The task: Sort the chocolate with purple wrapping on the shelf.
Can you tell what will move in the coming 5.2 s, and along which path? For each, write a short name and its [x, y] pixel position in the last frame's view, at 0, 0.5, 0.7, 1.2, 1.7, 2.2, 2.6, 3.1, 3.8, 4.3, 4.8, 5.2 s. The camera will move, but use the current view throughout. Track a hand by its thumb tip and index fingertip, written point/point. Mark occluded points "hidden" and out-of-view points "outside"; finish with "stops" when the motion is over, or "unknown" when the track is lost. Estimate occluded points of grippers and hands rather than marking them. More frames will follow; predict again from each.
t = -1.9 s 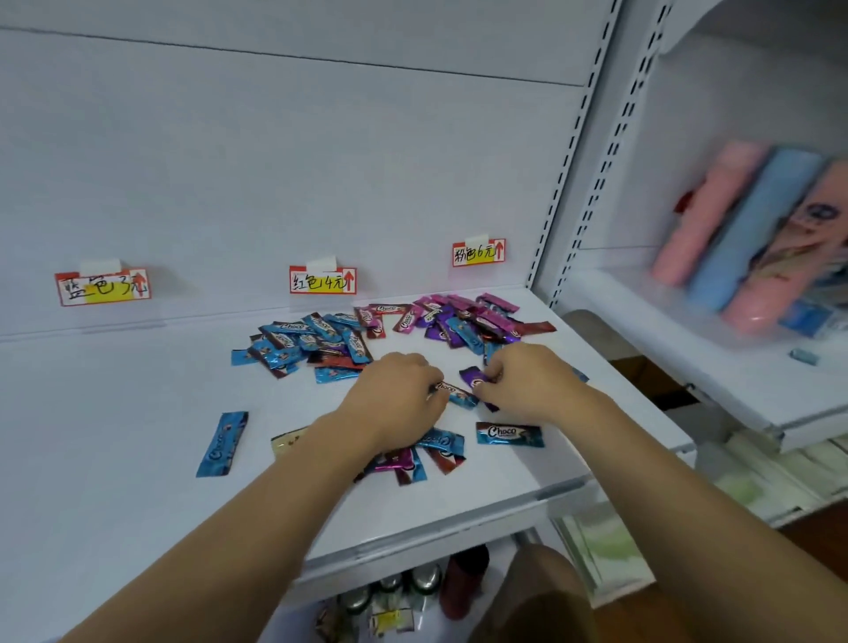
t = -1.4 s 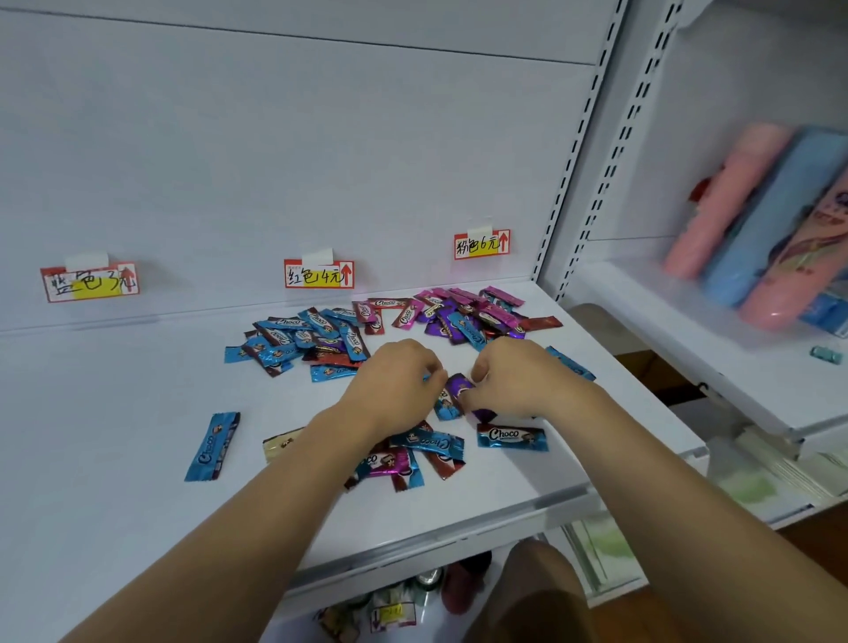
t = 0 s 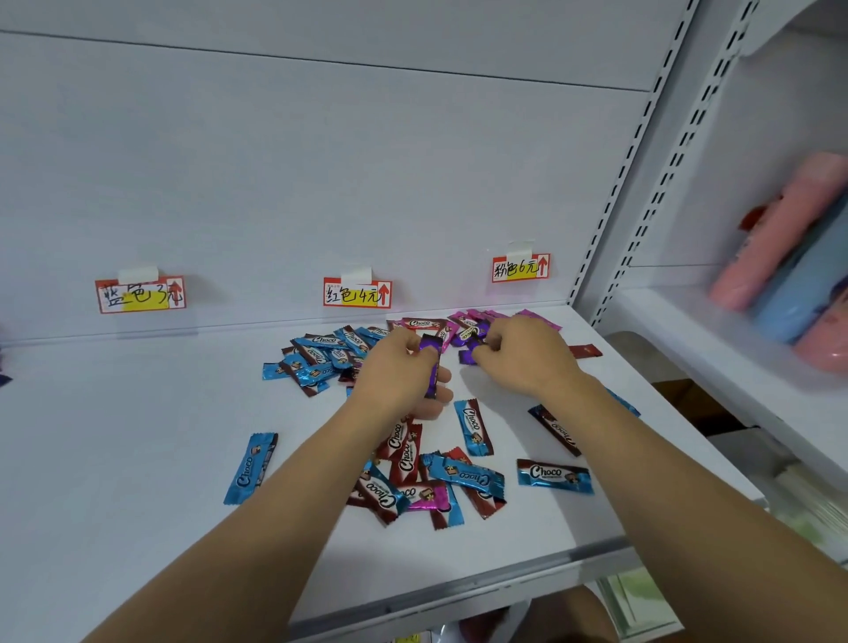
bunch of purple chocolate packets: [431, 366] [429, 341] [419, 346] [431, 343] [418, 353] [443, 344] [420, 354] [171, 417] outside outside hidden hidden
purple chocolate packet: hidden hidden hidden hidden hidden [498, 367] [469, 358] [258, 410] outside hidden hidden hidden
left hand: [430, 350]/[428, 344] [429, 332]/[429, 332] [420, 340]/[420, 334] [443, 332]/[438, 329] [428, 355]/[419, 342] [454, 344]/[444, 340] [436, 360]/[421, 347] [200, 420]/[183, 407] outside outside [249, 400]/[244, 372] [423, 395]/[406, 366]
right hand: [481, 351]/[492, 360] [489, 347]/[482, 344] [474, 363]/[473, 358] [469, 331]/[460, 325] [475, 352]/[482, 359] [503, 333]/[496, 327] [474, 367]/[478, 364] [272, 401]/[260, 391] outside outside/[36, 362] [253, 428]/[296, 383] [458, 391]/[485, 363]

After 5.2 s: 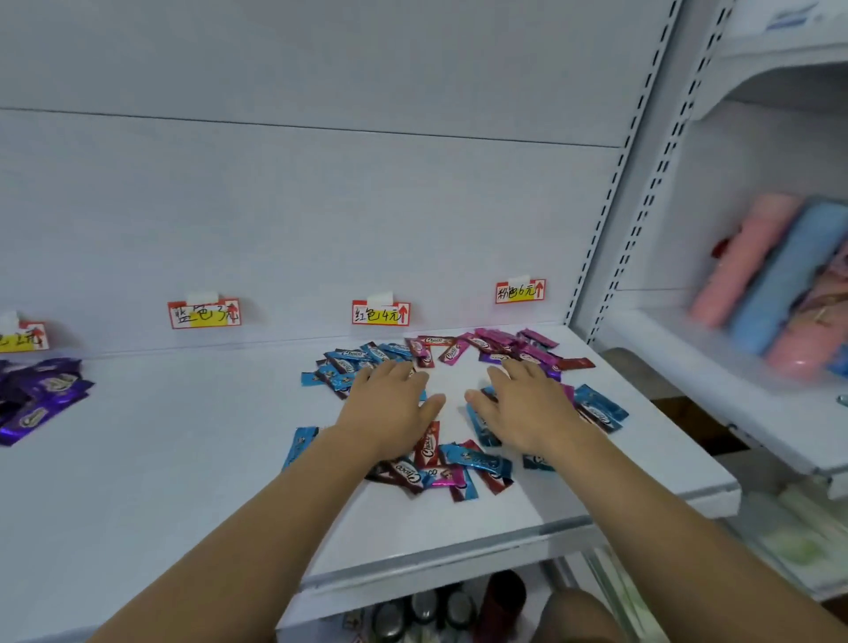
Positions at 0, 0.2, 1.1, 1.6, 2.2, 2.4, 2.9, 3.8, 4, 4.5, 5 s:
bunch of purple chocolate packets: hidden hidden hidden [470, 357] [479, 357] [500, 345] [496, 359] [503, 363] [525, 348] [505, 354] [475, 352]
left hand: [441, 397]/[424, 374] [466, 388]/[455, 371] [461, 378]/[451, 386] [468, 345]/[464, 362] [485, 350]/[487, 351] [518, 341]/[511, 342] [501, 345]/[504, 349] [517, 356]/[516, 357] [537, 345]/[533, 344] [517, 356]/[512, 354] [486, 353]/[485, 350]
right hand: [470, 394]/[492, 373] [478, 385]/[497, 360] [480, 364]/[494, 381] [536, 353]/[520, 348] [518, 368]/[525, 369] [535, 351]/[526, 345] [535, 369]/[556, 379] [543, 372]/[541, 369] [553, 359]/[540, 344] [563, 401]/[558, 386] [502, 392]/[502, 369]

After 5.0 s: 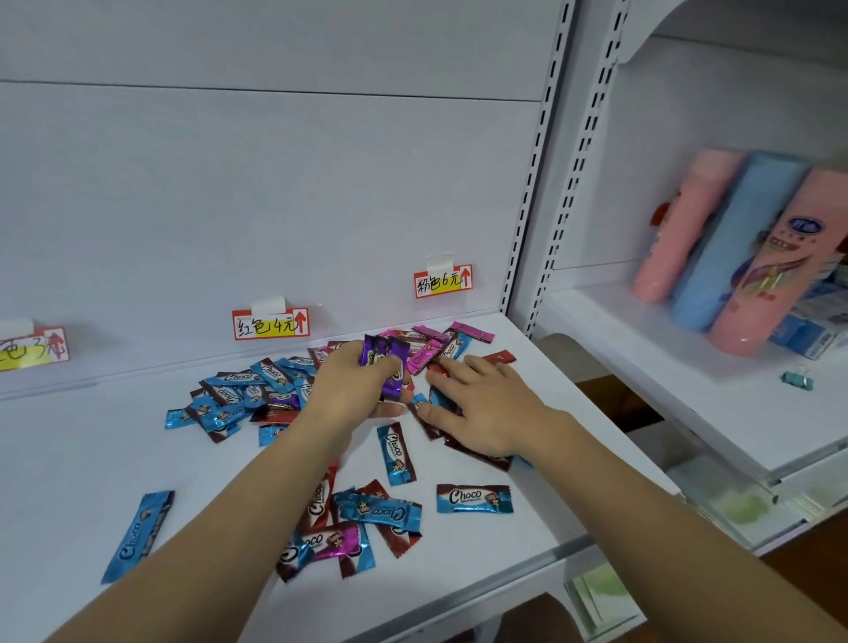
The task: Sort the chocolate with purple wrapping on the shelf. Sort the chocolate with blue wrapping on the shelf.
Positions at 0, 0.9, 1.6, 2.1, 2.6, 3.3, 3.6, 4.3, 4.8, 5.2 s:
bunch of purple chocolate packets: [386, 363] [341, 364] [217, 378] [192, 397] [115, 436] outside outside hidden hidden hidden
purple chocolate packet: hidden hidden [292, 400] [300, 401] [196, 406] outside hidden hidden hidden hidden
blue chocolate packet: [139, 536] [139, 536] [139, 536] [139, 536] [139, 536] [139, 536] [139, 536] [139, 536] [139, 536] [154, 502]
left hand: [398, 363]/[397, 360] [352, 361]/[351, 359] [224, 376]/[227, 375] [200, 390]/[199, 387] [126, 438]/[130, 433] outside outside outside [200, 503]/[182, 466] [199, 483]/[149, 500]
right hand: [420, 408]/[427, 373] [409, 377]/[417, 360] [341, 381]/[343, 362] [285, 406]/[310, 397] [193, 386]/[190, 385] outside outside outside/[41, 444] [241, 516]/[280, 460] [272, 436]/[274, 411]

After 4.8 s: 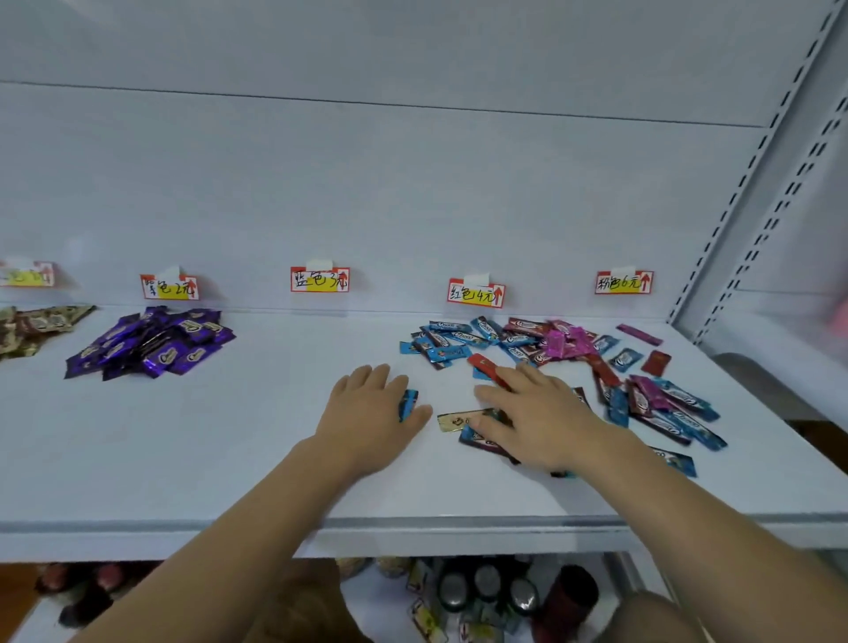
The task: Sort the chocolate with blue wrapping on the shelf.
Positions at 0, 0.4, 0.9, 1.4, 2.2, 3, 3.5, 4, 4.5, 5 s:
blue chocolate packet: [408, 403] [410, 393] [402, 367] [383, 347] [378, 346] [296, 319] [284, 324] stops
blue chocolate packet: hidden hidden [442, 337] [400, 354] [402, 349] [309, 330] [302, 328] stops
blue and brown chocolate packet: hidden hidden hidden hidden [428, 343] [337, 336] [333, 329] stops
bunch of blue chocolate packets: hidden hidden hidden hidden hidden [418, 342] [418, 342] [418, 342] [418, 366] [404, 343]
left hand: [428, 407]/[404, 383] [423, 395]/[389, 397] [401, 343]/[401, 350] [403, 341]/[401, 342] [407, 344]/[394, 342] [317, 330]/[304, 327] [294, 348]/[299, 341] [315, 350]/[302, 333] [391, 371]/[388, 384] [418, 348]/[410, 373]
right hand: [471, 416]/[476, 395] [477, 374]/[472, 359] [446, 346]/[440, 343] [429, 359]/[429, 358] [435, 341]/[456, 351] [346, 335]/[338, 336] [299, 359]/[322, 337] [338, 356]/[355, 331] [434, 377]/[436, 371] [421, 367]/[420, 362]

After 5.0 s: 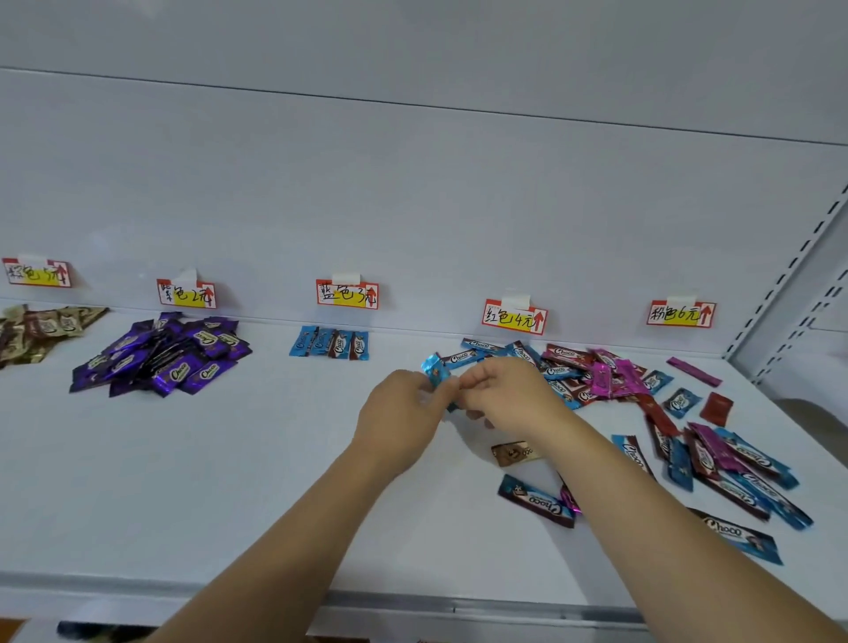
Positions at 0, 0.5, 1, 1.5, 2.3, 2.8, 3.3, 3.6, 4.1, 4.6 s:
bunch of blue chocolate packets: [437, 375] [409, 386] [428, 377] [415, 377] [458, 371] [428, 373] [344, 361] [329, 336] [338, 343] [331, 344]
blue and brown chocolate packet: hidden hidden hidden [468, 357] [479, 376] [442, 378] hidden hidden hidden hidden
blue and brown chocolate packet: hidden hidden hidden hidden hidden [488, 384] [360, 366] [354, 338] [354, 342] hidden
left hand: [451, 378]/[440, 404] [401, 376]/[411, 375] [435, 361]/[435, 375] [422, 375]/[424, 373] [467, 373]/[462, 368] [425, 358]/[425, 361] [350, 358]/[344, 363] [311, 327]/[313, 330] [314, 346]/[308, 343] [459, 395]/[450, 378]
right hand: [453, 400]/[453, 395] [471, 376]/[460, 371] [449, 372]/[445, 371] [482, 364]/[477, 360] [486, 361]/[472, 357] [488, 398]/[496, 390] [367, 370]/[369, 378] [366, 336]/[364, 320] [351, 369]/[370, 344] [501, 401]/[507, 375]

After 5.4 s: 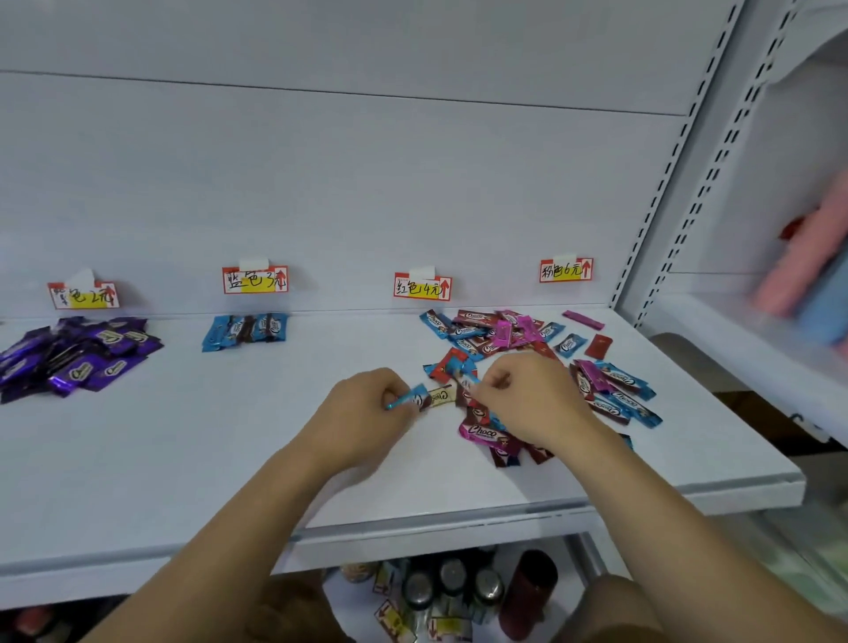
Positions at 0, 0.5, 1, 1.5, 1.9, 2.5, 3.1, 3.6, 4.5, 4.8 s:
bunch of blue chocolate packets: [407, 398] [463, 388] [470, 396] [517, 393] [498, 389] [274, 361] [263, 333] [238, 335] stops
blue chocolate packet: hidden [513, 426] [529, 402] [532, 401] hidden hidden hidden hidden hidden hidden
blue and brown chocolate packet: hidden hidden hidden [582, 435] [581, 430] [303, 355] [263, 326] hidden hidden hidden
left hand: [413, 404]/[406, 408] [466, 380]/[468, 376] [478, 394]/[486, 386] [526, 389]/[519, 381] [508, 388]/[498, 375] [274, 352]/[273, 351] [232, 331]/[237, 339] [303, 334]/[296, 328] [423, 357]/[414, 369] [421, 357]/[412, 368]
right hand: [471, 387]/[483, 406] [530, 403]/[526, 420] [542, 414]/[549, 419] [593, 414]/[590, 397] [582, 435]/[584, 430] [319, 351]/[308, 343] [268, 335]/[279, 328] [329, 347]/[346, 327] [469, 370]/[469, 368] [472, 379]/[480, 378]

